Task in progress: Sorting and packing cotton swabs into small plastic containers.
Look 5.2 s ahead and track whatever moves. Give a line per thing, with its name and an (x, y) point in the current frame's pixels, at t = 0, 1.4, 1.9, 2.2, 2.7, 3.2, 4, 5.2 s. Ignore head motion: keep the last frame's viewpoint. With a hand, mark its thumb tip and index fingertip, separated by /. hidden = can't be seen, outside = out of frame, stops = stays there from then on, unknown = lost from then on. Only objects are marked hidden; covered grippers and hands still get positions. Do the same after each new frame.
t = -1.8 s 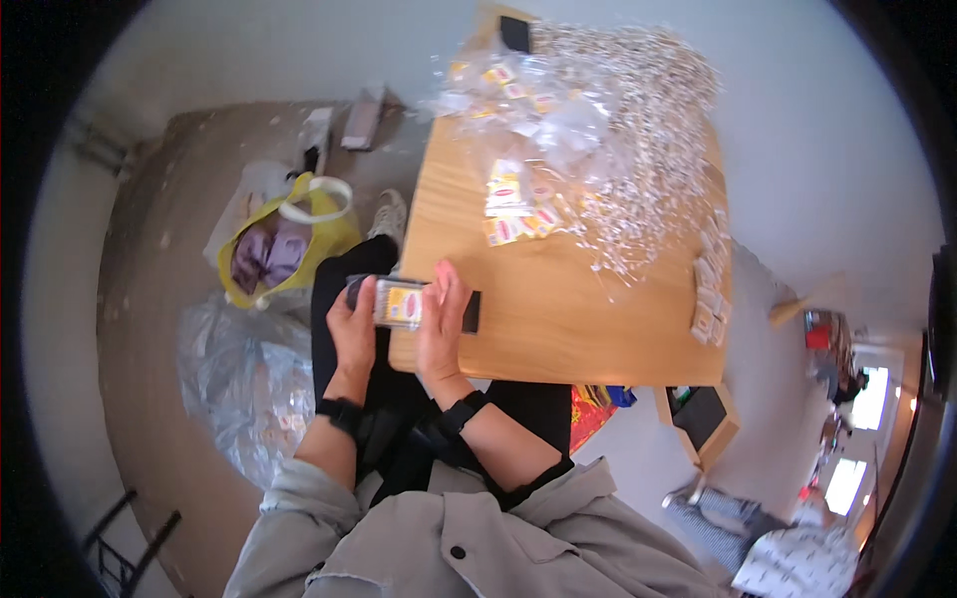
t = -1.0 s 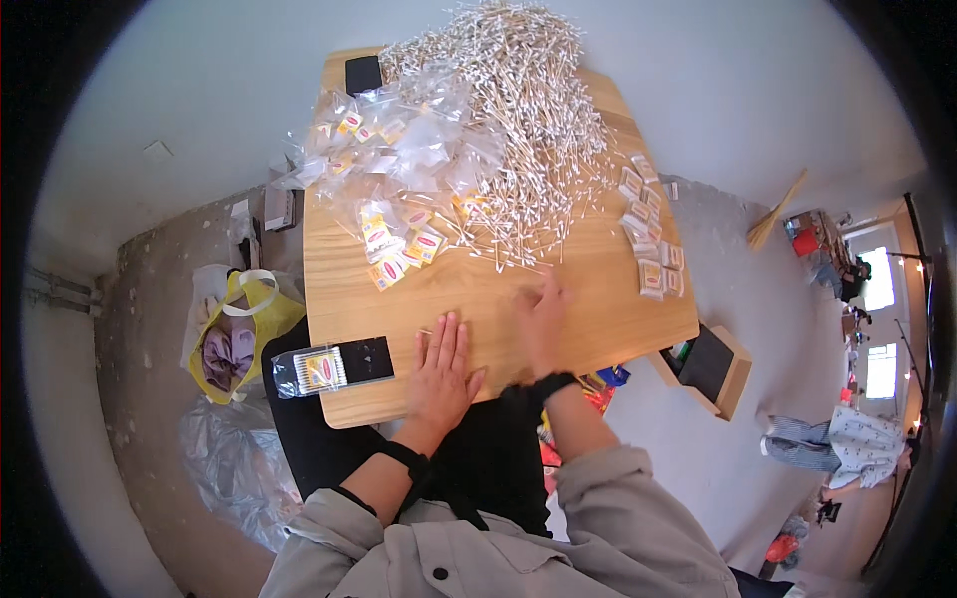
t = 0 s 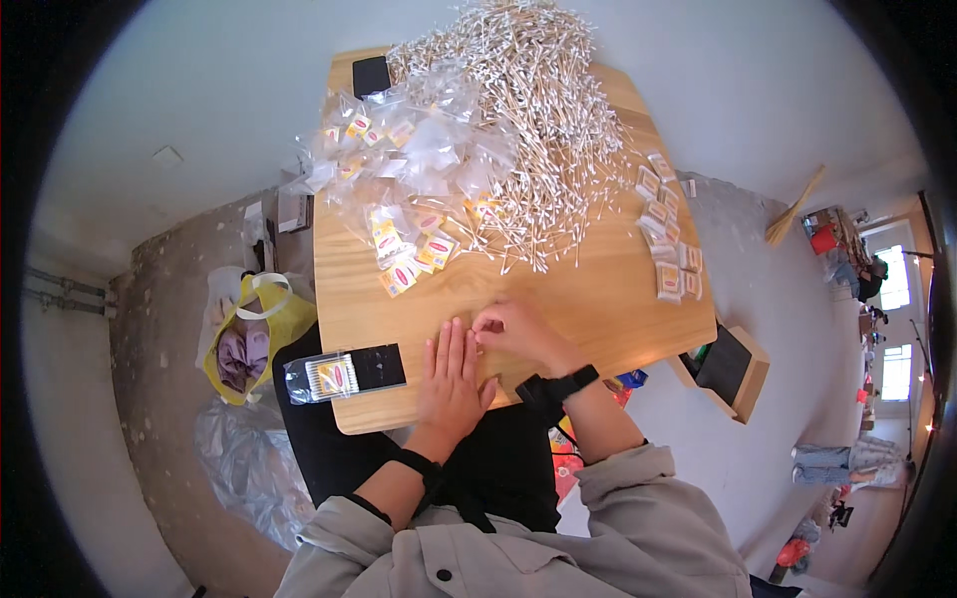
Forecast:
right hand: (483, 327)/(478, 319) (483, 306)/(481, 300) (501, 298)/(497, 290) (481, 316)/(480, 309) (479, 298)/(475, 294) (473, 282)/(476, 276) (510, 306)/(506, 298) (506, 312)/(501, 302)

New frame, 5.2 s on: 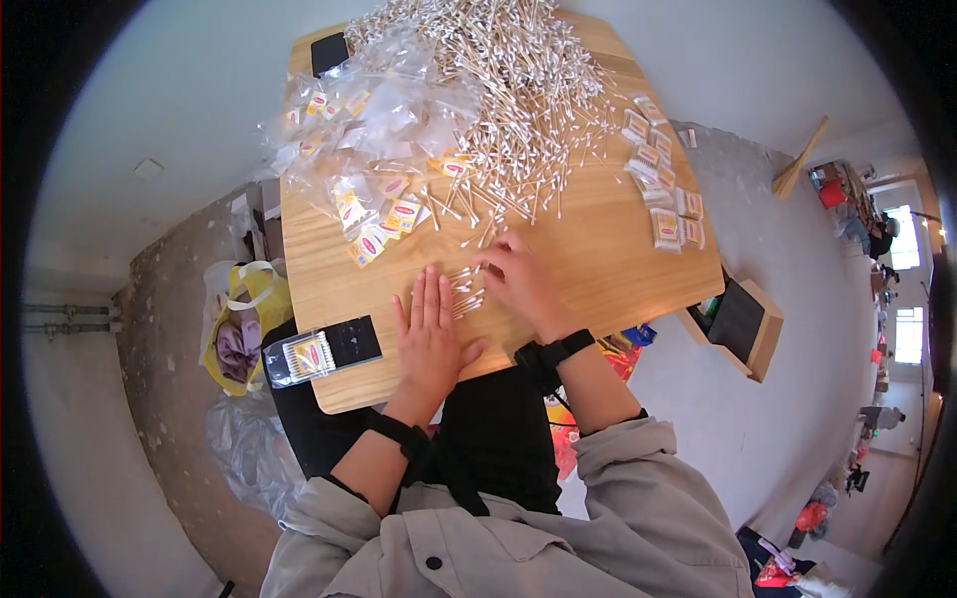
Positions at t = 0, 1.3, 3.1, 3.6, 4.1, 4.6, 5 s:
bunch of cotton swabs: (465, 292) (470, 303) (476, 313) (476, 310) (474, 307) (467, 307) (467, 311)
right hand: (485, 273)/(479, 263) (486, 264)/(485, 255) (487, 288)/(485, 282) (500, 272)/(493, 259) (502, 270)/(491, 249) (492, 278)/(490, 255) (480, 318)/(494, 282)

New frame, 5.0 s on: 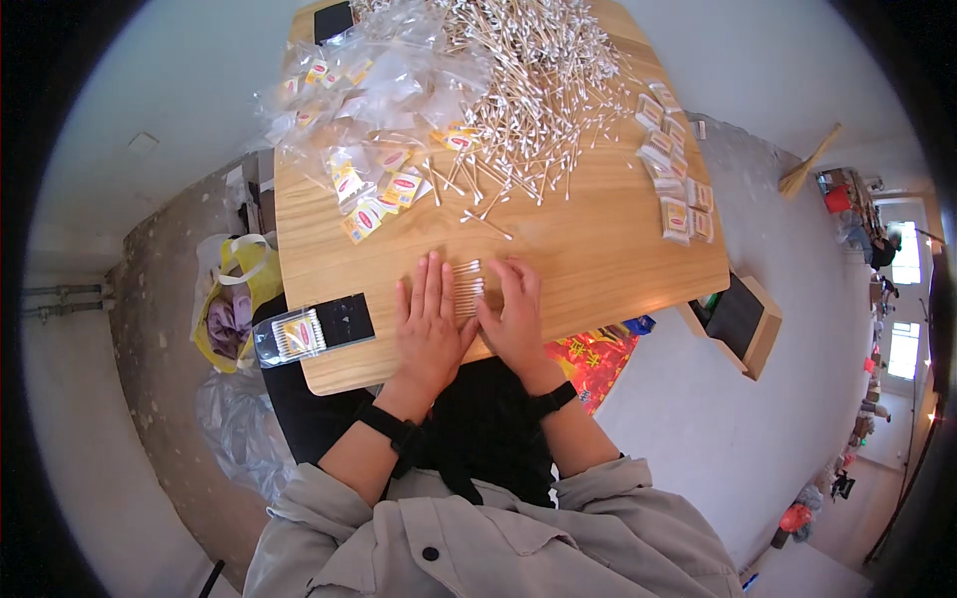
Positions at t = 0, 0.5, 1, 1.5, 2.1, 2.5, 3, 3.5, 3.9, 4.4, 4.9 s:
clear swab packet with yellow label: (292, 336) (292, 336) (292, 336) (292, 336) (292, 336) (292, 336) (292, 336) (292, 336) (316, 334) stops
bunch of cotton swabs: (465, 292) (465, 297) (445, 302) (378, 311) (383, 317) (381, 313) (365, 320) (372, 319) (371, 317) (367, 319) (360, 321)
left hand: (476, 320)/(444, 262) (469, 330)/(445, 270) (456, 338)/(423, 281) (410, 355)/(350, 295) unknown
right hand: (479, 300)/(495, 263) (488, 269)/(481, 244) (463, 275)/(456, 248) (380, 277)/(379, 256) (382, 283)/(380, 247) (377, 286)/(369, 250) (383, 283)/(367, 249) (384, 280)/(370, 246) (384, 277)/(369, 246) (376, 278)/(363, 249) (361, 284)/(349, 253)

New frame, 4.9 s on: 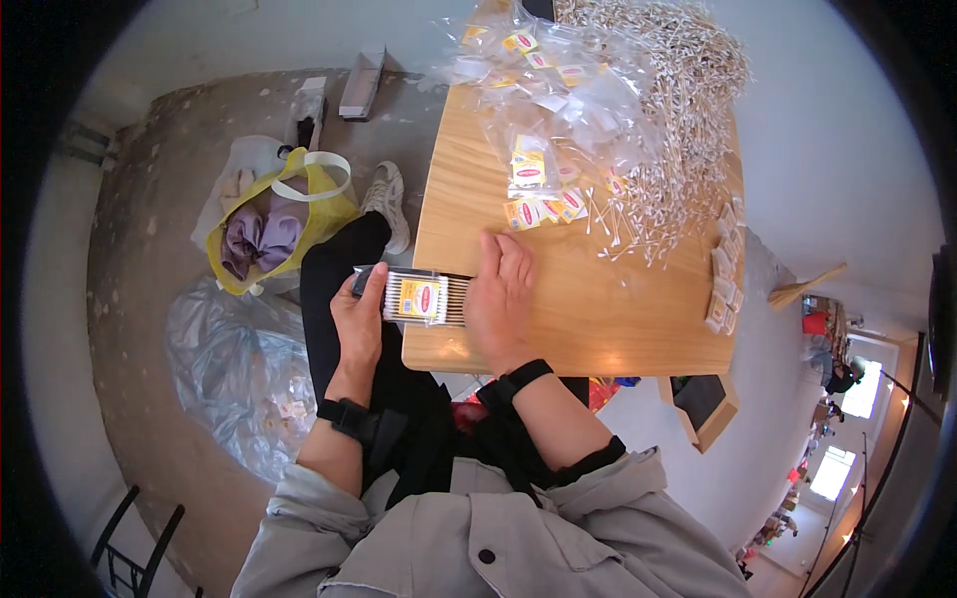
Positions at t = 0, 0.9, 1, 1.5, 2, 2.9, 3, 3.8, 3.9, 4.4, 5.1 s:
bunch of cotton swabs: (455, 300) (450, 300) (447, 299) (413, 297) (419, 294) stops
small white label card: hidden hidden hidden hidden hidden hidden hidden (584, 255) (595, 260) (542, 231) (542, 231)
left hand: (381, 268)/(387, 276) (376, 266)/(385, 272) (376, 265)/(385, 273) (377, 267)/(385, 275) (376, 299)/(359, 275) (555, 352)/(559, 297) (554, 352)/(559, 297) (560, 353)/(572, 298) (572, 342)/(579, 285) (531, 344)/(532, 272) (532, 363)/(541, 290)
right hand: (482, 267)/(486, 233) (476, 282)/(486, 254) (471, 282)/(481, 255) (439, 284)/(450, 255) (595, 279)/(627, 271) (567, 282)/(577, 272) (574, 270)/(588, 261) (594, 262)/(600, 255) (591, 265)/(597, 258) (571, 275)/(576, 265) (577, 309)/(584, 305)

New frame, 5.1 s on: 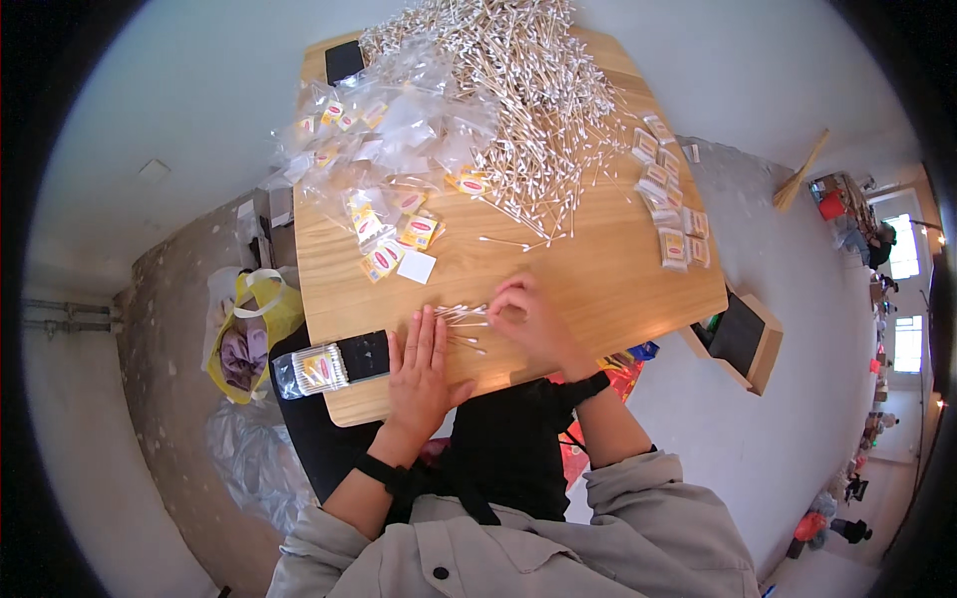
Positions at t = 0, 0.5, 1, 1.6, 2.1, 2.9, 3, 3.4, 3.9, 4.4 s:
left hand: (473, 386)/(440, 318) (496, 386)/(460, 315) (492, 395)/(466, 319) (501, 375)/(460, 297) (499, 374)/(462, 297) unknown
right hand: (490, 319)/(496, 313) (486, 310)/(486, 299) (492, 321)/(492, 313) (488, 312)/(493, 305) (490, 313)/(495, 309) (489, 318)/(494, 316) (487, 321)/(493, 318) (479, 308)/(478, 306) (500, 293)/(497, 286) (483, 317)/(481, 308)

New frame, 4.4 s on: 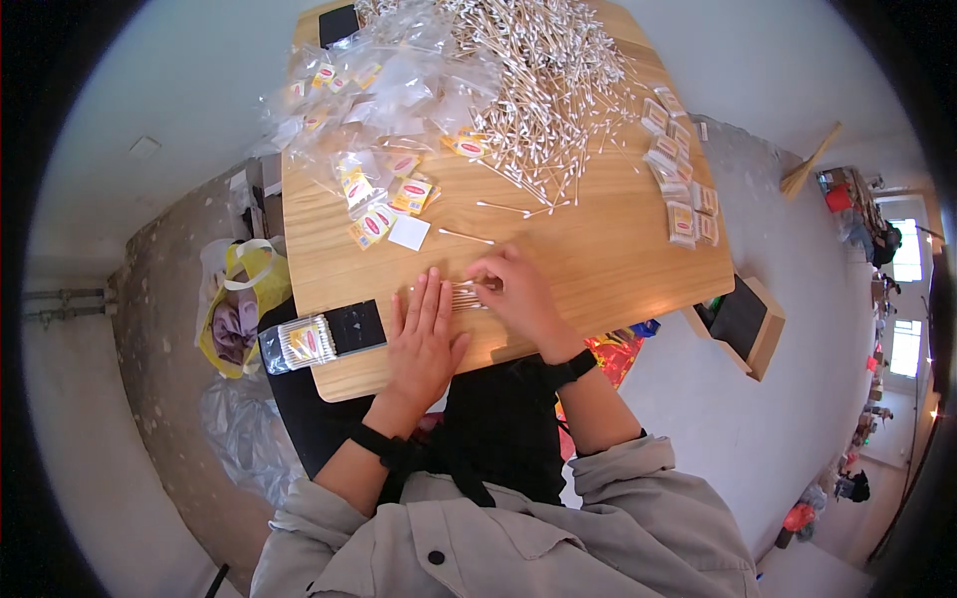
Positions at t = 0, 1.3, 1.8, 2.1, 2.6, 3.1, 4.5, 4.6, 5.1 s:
bunch of cotton swabs: (464, 295) (463, 299) (466, 300) (481, 296) (485, 299) (486, 296) (474, 291) stops
right hand: (478, 287)/(476, 278) (473, 297)/(478, 289) (472, 286)/(477, 279) (494, 246)/(497, 239) (508, 235)/(511, 223) (532, 228)/(538, 222) (496, 256)/(499, 250) (522, 250)/(519, 246) (532, 263)/(517, 242)

